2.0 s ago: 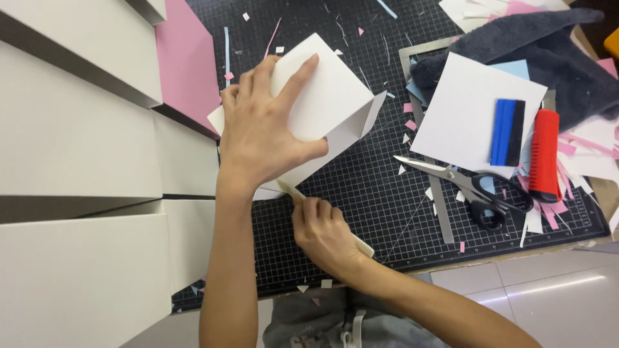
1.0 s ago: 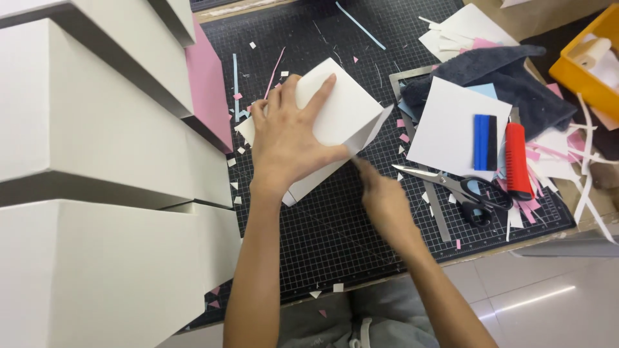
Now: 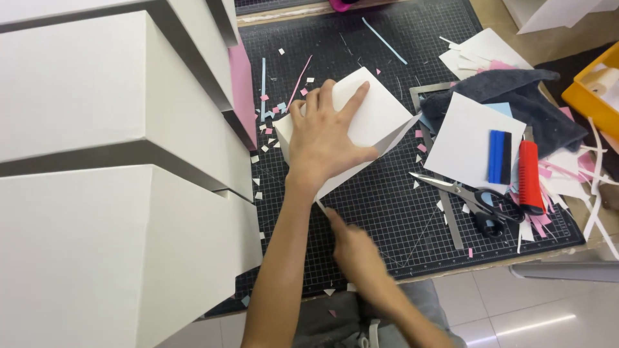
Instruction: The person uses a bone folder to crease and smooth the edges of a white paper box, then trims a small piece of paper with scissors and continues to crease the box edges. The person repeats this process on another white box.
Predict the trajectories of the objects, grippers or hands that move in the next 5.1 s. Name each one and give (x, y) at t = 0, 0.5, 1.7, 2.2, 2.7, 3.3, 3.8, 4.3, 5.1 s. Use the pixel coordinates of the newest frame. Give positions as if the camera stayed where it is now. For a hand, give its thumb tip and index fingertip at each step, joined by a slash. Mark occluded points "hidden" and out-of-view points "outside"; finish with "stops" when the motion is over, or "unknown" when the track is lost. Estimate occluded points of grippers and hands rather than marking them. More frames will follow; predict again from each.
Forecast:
white paper box: (348, 130) (348, 139) (338, 163) (340, 163) (340, 163) (338, 159) (336, 158) (380, 115) (388, 169)
white bone folder: (337, 232) (373, 220) (408, 190) (416, 185) (422, 186) (401, 239) (472, 224) (467, 240) (436, 217)
left hand: (387, 154)/(365, 89) (383, 158)/(361, 90) (406, 131)/(406, 141) (400, 131)/(404, 141) (398, 133)/(405, 140) (398, 129)/(404, 137) (388, 121)/(400, 122) (317, 143)/(322, 128) (371, 237)/(315, 173)
right hand: (341, 234)/(329, 213) (376, 222)/(362, 205) (412, 193)/(401, 183) (415, 182)/(407, 175) (415, 181)/(408, 173) (385, 238)/(373, 230) (461, 228)/(460, 204) (470, 258)/(473, 227) (444, 230)/(434, 205)

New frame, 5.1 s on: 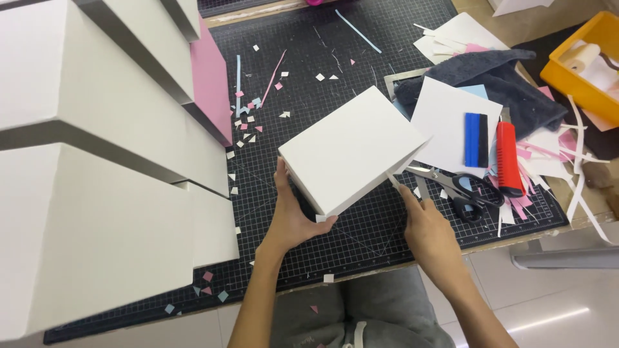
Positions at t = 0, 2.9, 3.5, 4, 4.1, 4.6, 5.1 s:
white paper box: (350, 153) (302, 195) (324, 192) (322, 193) stops
white bone folder: (408, 201) (429, 222) stops
wooden glue brush: hidden outside (431, 254) (409, 300) (435, 286) (476, 225) (499, 190)
left hand: (338, 223)/(275, 159) (325, 250)/(310, 227) (345, 276)/(327, 237) (344, 279)/(330, 241) (344, 279)/(330, 243) (344, 275)/(330, 244) (343, 273)/(329, 244)
right hand: (413, 213)/(403, 189) outside (401, 260)/(393, 255) (369, 277)/(370, 281) (384, 267)/(384, 272) (428, 210)/(423, 215) (454, 180)/(449, 184)

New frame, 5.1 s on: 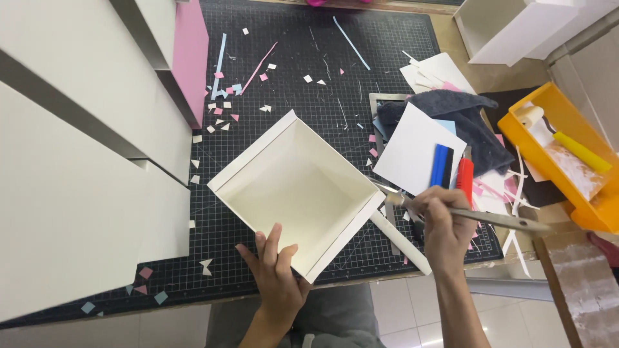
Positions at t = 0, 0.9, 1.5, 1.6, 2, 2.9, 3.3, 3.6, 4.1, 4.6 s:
white paper box: (296, 195) (299, 192) (301, 193) (300, 192) (296, 195) (299, 193) (294, 193) (296, 191) (281, 196) (301, 198)
wooden glue brush: (466, 214) (387, 296) (358, 330) (353, 330) (378, 326) (436, 253) (418, 258) (415, 237) outside (609, 168)
left hand: (307, 278)/(295, 246) (305, 271)/(296, 239) (311, 271)/(296, 239) (311, 272)/(296, 239) (307, 272)/(297, 240) (300, 264)/(295, 240) (304, 272)/(294, 241) (298, 266)/(296, 242) (332, 280)/(292, 248) (336, 276)/(350, 251)
right hand: (427, 199)/(422, 201) (348, 277)/(343, 284) (325, 308)/(324, 308) (321, 303)/(324, 310) (337, 299)/(336, 303) (402, 227)/(397, 228) (383, 229)/(377, 240) (380, 232)/(373, 238) (618, 162)/(613, 165) (591, 159)/(584, 166)

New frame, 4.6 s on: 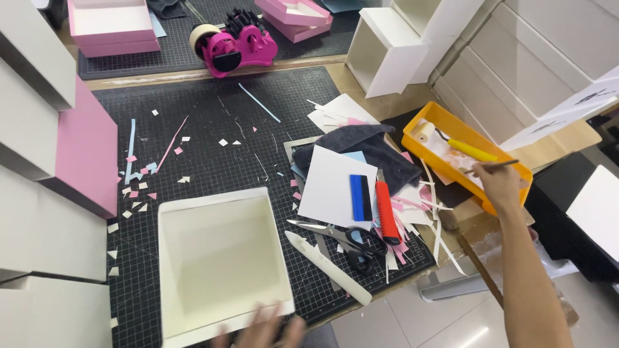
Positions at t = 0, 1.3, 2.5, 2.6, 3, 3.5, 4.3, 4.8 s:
wooden glue brush: (491, 166) outside outside outside outside outside (361, 266) (360, 247)
left hand: (276, 337)/(280, 308) outside/(233, 331) outside/(229, 327) outside/(227, 328) outside/(227, 328) outside/(228, 330) outside/(229, 337) outside/(228, 335)
right hand: (476, 162)/(475, 168) outside outside outside outside (279, 339)/outside (330, 254)/(325, 257) (335, 244)/(331, 250)

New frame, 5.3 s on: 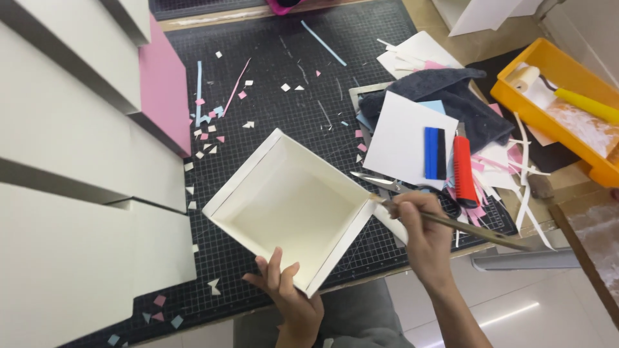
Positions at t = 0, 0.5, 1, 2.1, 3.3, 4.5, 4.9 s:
white paper box: (290, 211) (292, 211) (296, 214) (339, 231) (327, 237) (322, 238) (338, 209)
black-handled scissors: (400, 189) (400, 189) (400, 189) (455, 250) (317, 331) (319, 339) (382, 323)
wooden glue brush: (447, 222) (398, 285) outside hidden hidden hidden hidden
left hand: (308, 278)/(297, 267) (305, 284)/(294, 266) (306, 283)/(281, 260) (376, 245)/(377, 178) (367, 246)/(373, 176) (366, 247)/(368, 178) (391, 168)/(306, 138)
right hand: (400, 208)/(393, 215) (360, 260)/(358, 264) outside (464, 294)/(444, 240) outside/(322, 333) outside/(327, 339) outside/(382, 322)

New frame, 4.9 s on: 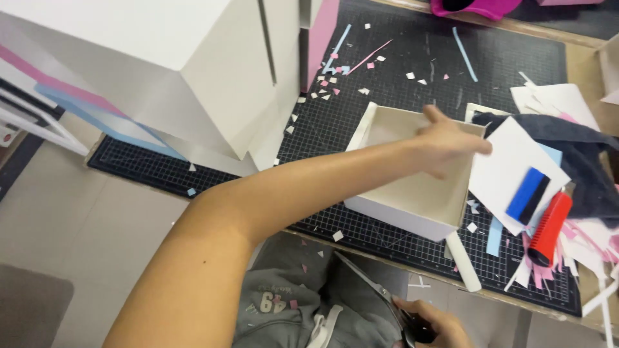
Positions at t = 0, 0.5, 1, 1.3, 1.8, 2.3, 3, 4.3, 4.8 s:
white paper box: (416, 172) (412, 154) (389, 121) (385, 116) (386, 127) (385, 123) (393, 148) stops
black-handled scissors: (392, 302) (434, 300) (428, 302) (466, 290) (462, 288) (450, 282) (342, 214) stops
left hand: (489, 150)/(417, 106) (438, 100)/(436, 94) (348, 110)/(352, 97) (404, 162)/(396, 121) (390, 162)/(423, 143) (392, 153)/(418, 146) (414, 164)/(444, 164) stops
right hand: (392, 342)/(391, 302) (435, 334)/(435, 310) (445, 336)/(436, 322) (456, 340)/(465, 309) (467, 332)/(462, 292) (458, 323)/(452, 286) (353, 254)/(341, 221) (339, 258)/(345, 214) (334, 261)/(342, 219)

